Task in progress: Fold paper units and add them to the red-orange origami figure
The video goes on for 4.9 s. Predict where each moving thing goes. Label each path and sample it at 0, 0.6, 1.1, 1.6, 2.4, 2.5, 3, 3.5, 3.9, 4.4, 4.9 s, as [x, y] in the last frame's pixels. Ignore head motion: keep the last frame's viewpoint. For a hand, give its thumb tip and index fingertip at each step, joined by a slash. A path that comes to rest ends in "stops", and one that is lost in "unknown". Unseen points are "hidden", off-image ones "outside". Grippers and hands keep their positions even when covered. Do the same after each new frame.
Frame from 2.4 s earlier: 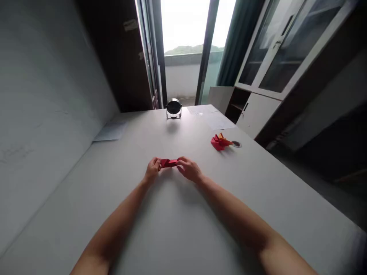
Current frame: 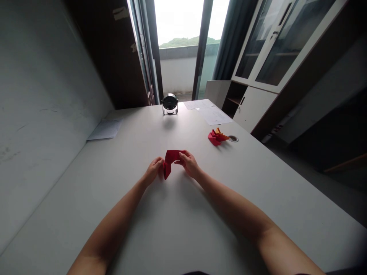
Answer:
red origami paper: [170, 160] [173, 162] [175, 162] [174, 163] [166, 162] [166, 160] [172, 164] [170, 167] [169, 170] [167, 161] [167, 160]
left hand: [165, 160]/[165, 164] [170, 165]/[173, 163] [172, 164]/[172, 162] [173, 167]/[173, 159] [163, 158]/[165, 159] [161, 157]/[163, 160] [164, 159]/[169, 157] [170, 166]/[171, 161] [168, 171]/[170, 166] [162, 158]/[166, 156] [167, 161]/[166, 158]
right hand: [181, 153]/[179, 153] [181, 152]/[179, 153] [179, 153]/[181, 158] [180, 152]/[180, 157] [175, 161]/[175, 163] [176, 160]/[176, 162] [174, 164]/[175, 166] [174, 165]/[175, 166] [173, 167]/[174, 168] [175, 163]/[175, 164] [178, 160]/[179, 162]

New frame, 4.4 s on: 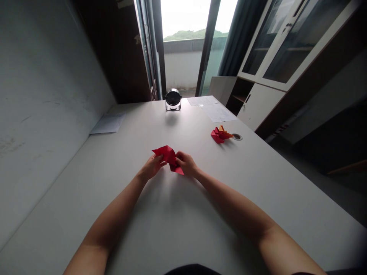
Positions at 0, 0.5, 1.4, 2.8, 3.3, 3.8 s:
right hand: [176, 159]/[177, 161] [180, 156]/[181, 158] [179, 153]/[181, 156] [178, 155]/[178, 157] [187, 147]/[187, 151] unknown

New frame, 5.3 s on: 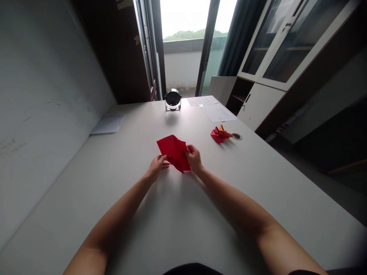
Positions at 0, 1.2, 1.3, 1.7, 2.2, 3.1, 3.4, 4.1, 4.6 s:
red origami paper: [174, 153] [139, 158] [135, 158] [117, 159] [114, 157] [110, 159] stops
red origami paper: [216, 136] [216, 136] [216, 136] [216, 136] [211, 134] [166, 145] [166, 152] [166, 155] [163, 157]
left hand: [168, 155]/[168, 158] [125, 153]/[124, 154] unknown
right hand: [185, 148]/[184, 150] [165, 160]/[165, 164] [161, 163]/[162, 166] [162, 161]/[162, 165] [204, 135]/[203, 135] [177, 150]/[173, 150] [176, 155]/[172, 155] [175, 157]/[172, 158] [173, 159]/[173, 158]

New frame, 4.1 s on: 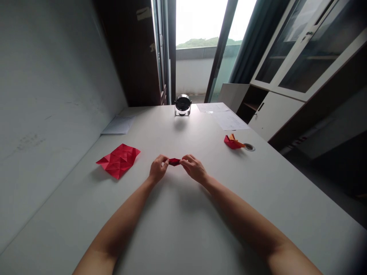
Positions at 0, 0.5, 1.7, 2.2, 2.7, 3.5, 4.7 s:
red origami paper: [174, 162] [171, 163] [169, 171] [168, 169] [177, 164] [177, 158] [172, 157]
left hand: [169, 160]/[170, 161] [165, 155]/[166, 159] [161, 154]/[161, 160] [160, 154]/[161, 160] [175, 161]/[173, 157] [170, 159]/[173, 159] [169, 157]/[170, 158]
right hand: [183, 164]/[179, 164] [180, 165]/[180, 165] [173, 181]/[172, 176] [175, 175]/[171, 175] [179, 167]/[176, 165] [183, 160]/[182, 160] [182, 162]/[182, 162]

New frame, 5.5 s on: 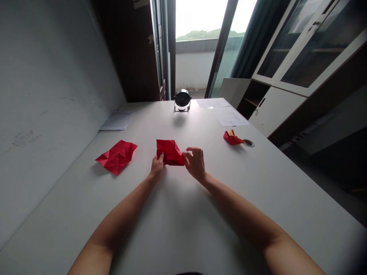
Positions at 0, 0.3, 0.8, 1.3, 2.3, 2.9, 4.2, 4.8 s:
left hand: [164, 152]/[166, 155] [162, 152]/[164, 154] [168, 154]/[170, 154] [164, 153]/[167, 153] [162, 152]/[163, 153] [158, 151]/[159, 151] [165, 152]/[167, 154] [172, 157]/[171, 154]
right hand: [185, 156]/[183, 155] [181, 162]/[177, 164] [178, 161]/[177, 163] [178, 162]/[176, 164] [177, 161]/[176, 161] [177, 163]/[176, 163] [185, 156]/[183, 151] [190, 151]/[187, 154]

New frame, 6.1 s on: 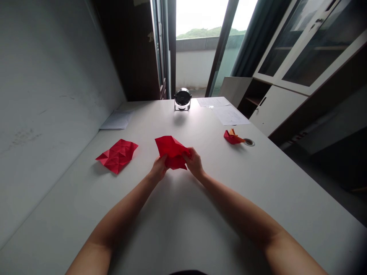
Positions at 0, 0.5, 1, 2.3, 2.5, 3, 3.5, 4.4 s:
right hand: [184, 153]/[184, 153] [180, 156]/[178, 156] [182, 157]/[181, 156] [179, 157]/[180, 157] [176, 161]/[178, 161] [178, 156]/[178, 148] [186, 149]/[185, 151] [191, 145]/[189, 149]

